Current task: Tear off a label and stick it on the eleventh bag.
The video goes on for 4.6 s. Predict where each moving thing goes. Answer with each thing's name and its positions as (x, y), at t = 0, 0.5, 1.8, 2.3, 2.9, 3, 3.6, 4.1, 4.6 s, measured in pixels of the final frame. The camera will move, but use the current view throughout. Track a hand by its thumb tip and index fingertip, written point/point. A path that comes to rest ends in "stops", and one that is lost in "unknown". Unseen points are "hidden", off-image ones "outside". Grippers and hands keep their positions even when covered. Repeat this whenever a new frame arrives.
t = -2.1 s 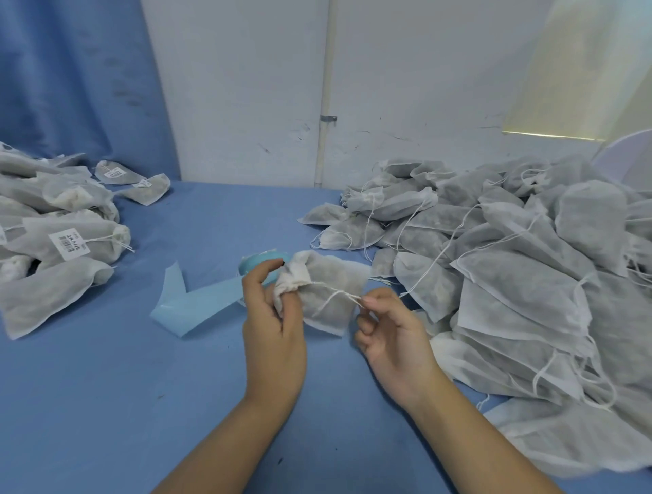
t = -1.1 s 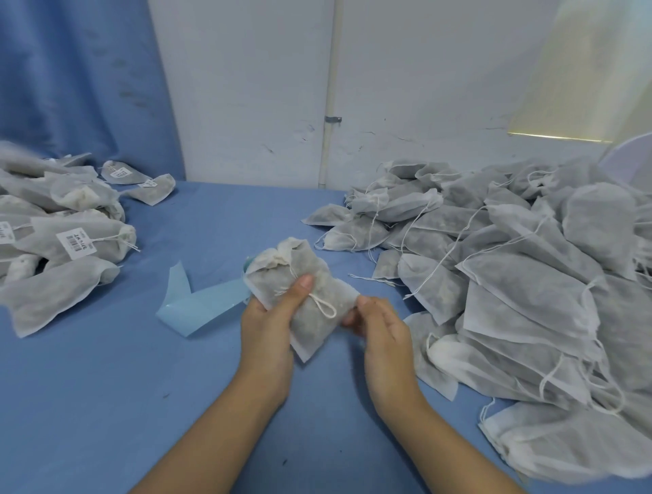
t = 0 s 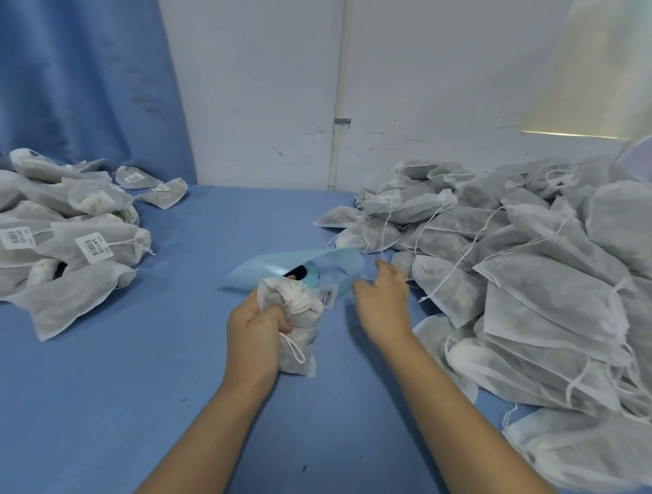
white drawstring mesh bag: (291, 324) (304, 326) (297, 319) (284, 295) (287, 291) (290, 291) (313, 292) (328, 288) (338, 288)
white barcode label: (327, 296) hidden (341, 279) (317, 304) (310, 318) (304, 321) (331, 304) (332, 305) (341, 298)
left hand: (283, 323)/(298, 306) (293, 324)/(317, 286) (297, 320)/(308, 287) (294, 283)/(299, 281) (294, 275)/(305, 275) (295, 275)/(307, 273) (336, 319)/(320, 274) (327, 308)/(332, 283) (336, 305)/(341, 302)
right hand: (361, 282)/(373, 256) (328, 293)/(321, 281) (349, 282)/(352, 281) (325, 298)/(324, 305) (316, 299)/(316, 314) (310, 301)/(311, 314) (320, 296)/(331, 307) (335, 289)/(338, 294) (346, 286)/(345, 294)

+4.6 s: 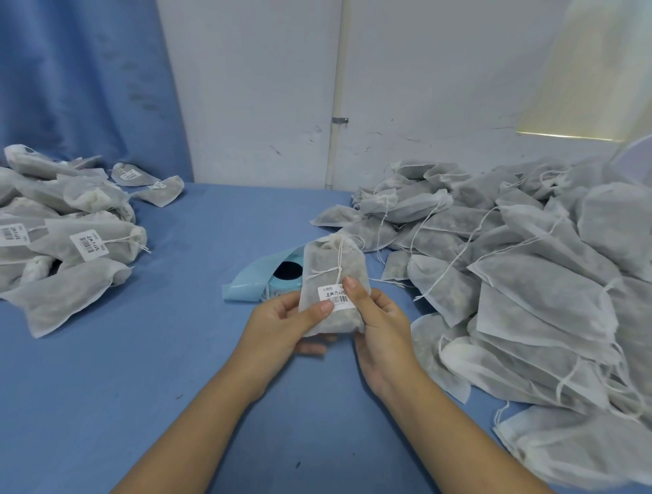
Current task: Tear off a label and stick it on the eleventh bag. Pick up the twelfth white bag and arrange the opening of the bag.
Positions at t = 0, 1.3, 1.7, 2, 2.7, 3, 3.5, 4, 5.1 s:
white drawstring mesh bag: (333, 286) (30, 263) (30, 263) (30, 263) (30, 263) (30, 263) (30, 263) hidden hidden
white drawstring mesh bag: (444, 287) (446, 284) (408, 262) (374, 263) (361, 289) (378, 274) (389, 285) (385, 283) (374, 288)
left hand: (331, 304)/(336, 300) (324, 287)/(333, 276) (321, 288)/(330, 276) (324, 292)/(318, 262) (348, 309)/(349, 319) (344, 307)/(354, 298) (344, 316)/(360, 285) (342, 318)/(353, 293) (357, 310)/(351, 314)
right hand: (341, 284)/(340, 292) (380, 283)/(429, 264) (380, 287)/(394, 252) (385, 291)/(380, 266) (375, 290)/(360, 317) (364, 291)/(353, 302) (348, 306)/(334, 306) (354, 306)/(342, 305) (369, 296)/(369, 316)

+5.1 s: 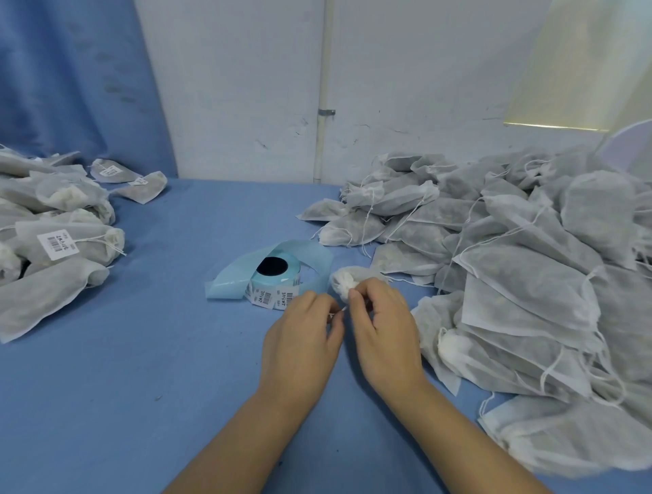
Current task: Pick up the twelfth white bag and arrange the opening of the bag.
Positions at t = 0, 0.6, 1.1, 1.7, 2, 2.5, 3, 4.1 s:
white drawstring mesh bag: (357, 282) (352, 268) (348, 261) (345, 279) (349, 277) (345, 277) (357, 273) (359, 278)
left hand: (342, 305)/(336, 309) (337, 303)/(353, 276) (336, 296)/(345, 299) (326, 292)/(333, 300) (328, 294)/(329, 300) (332, 293)/(341, 297) (340, 294)/(347, 301) (344, 314)/(347, 311)
right hand: (353, 290)/(354, 310) (357, 316)/(344, 276) (354, 303)/(341, 268) (340, 293)/(341, 285) (332, 301)/(329, 298) (337, 306)/(345, 308) (350, 300)/(347, 303) (361, 288)/(360, 295)

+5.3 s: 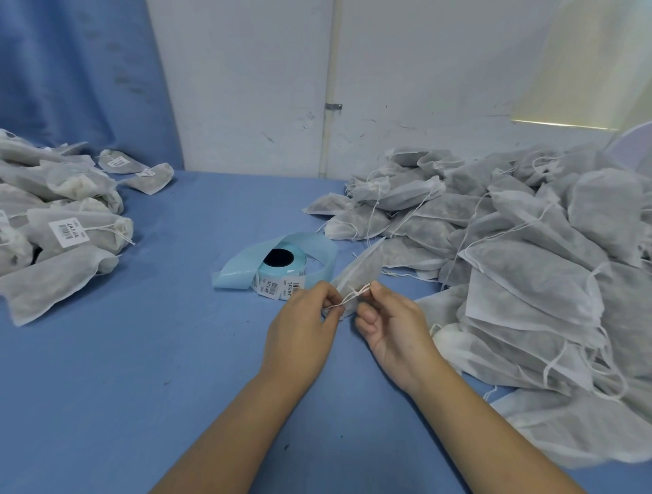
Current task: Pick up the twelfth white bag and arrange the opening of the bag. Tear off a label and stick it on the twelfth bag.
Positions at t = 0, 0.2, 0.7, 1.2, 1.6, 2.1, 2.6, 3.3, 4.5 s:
white drawstring mesh bag: (359, 274) (356, 273) (349, 278) (342, 266) (331, 283) (325, 283) (320, 279) (286, 300) (284, 317)
left hand: (340, 302)/(340, 300) (340, 306)/(340, 309) (328, 305)/(336, 282) (317, 275)/(321, 256) (299, 277)/(312, 254) (344, 283)/(300, 250) (328, 268)/(287, 247) (288, 288)/(287, 275) (278, 291)/(279, 293)
right hand: (365, 283)/(362, 289) (364, 281)/(363, 286) (359, 279)/(350, 284) (357, 282)/(355, 289) (352, 289)/(341, 291) (351, 287)/(346, 287) (346, 290)/(342, 291) (339, 299)/(348, 280) (353, 274)/(352, 277)

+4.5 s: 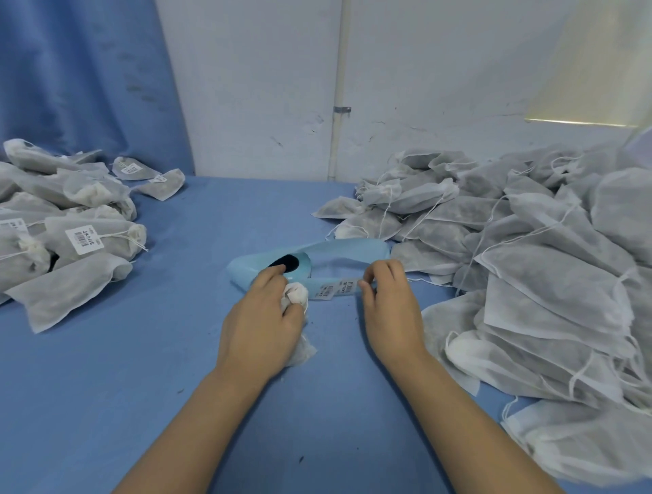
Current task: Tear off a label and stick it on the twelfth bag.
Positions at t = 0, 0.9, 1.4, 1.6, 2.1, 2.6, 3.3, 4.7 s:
white drawstring mesh bag: (296, 324) (300, 335) (302, 336) (302, 336) stops
left hand: (290, 297)/(291, 299) (295, 325)/(325, 297) (294, 325)/(324, 294) (294, 324)/(324, 292) (300, 324)/(328, 295) (299, 325)/(329, 296) (310, 322)/(337, 300) (306, 321)/(333, 296)
right hand: (366, 279)/(365, 283) (340, 296)/(337, 264) (338, 297)/(340, 271) (340, 295)/(354, 278) (343, 285)/(342, 288) (344, 284)/(343, 288) (355, 289)/(356, 290) (352, 287)/(350, 292)

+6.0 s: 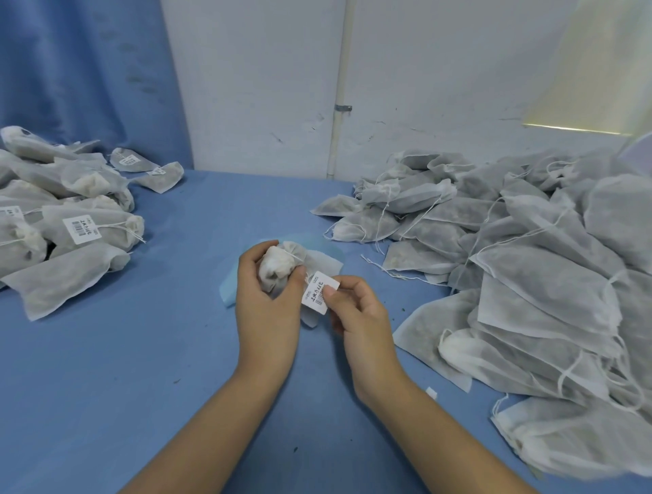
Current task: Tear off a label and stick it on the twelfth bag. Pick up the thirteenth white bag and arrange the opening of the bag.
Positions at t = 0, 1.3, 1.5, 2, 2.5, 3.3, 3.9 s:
white drawstring mesh bag: (296, 278) (333, 262) (333, 260) (263, 206) hidden hidden hidden
white drawstring mesh bag: (418, 257) (418, 257) (418, 257) (418, 257) (421, 258) (375, 253) (366, 265)
white barcode label: (320, 292) (337, 281) (333, 279) (287, 218) hidden hidden hidden
left hand: (300, 267)/(283, 245) (328, 267)/(344, 309) (324, 262)/(345, 308) (300, 245)/(311, 238) (330, 277)/(348, 265) (323, 293)/(342, 282) (333, 283)/(340, 262)
right hand: (323, 291)/(323, 285) (333, 273)/(330, 280) (342, 263)/(323, 278) (363, 262)/(338, 275) (380, 265)/(390, 243) (408, 283)/(400, 250) (393, 282)/(397, 245)

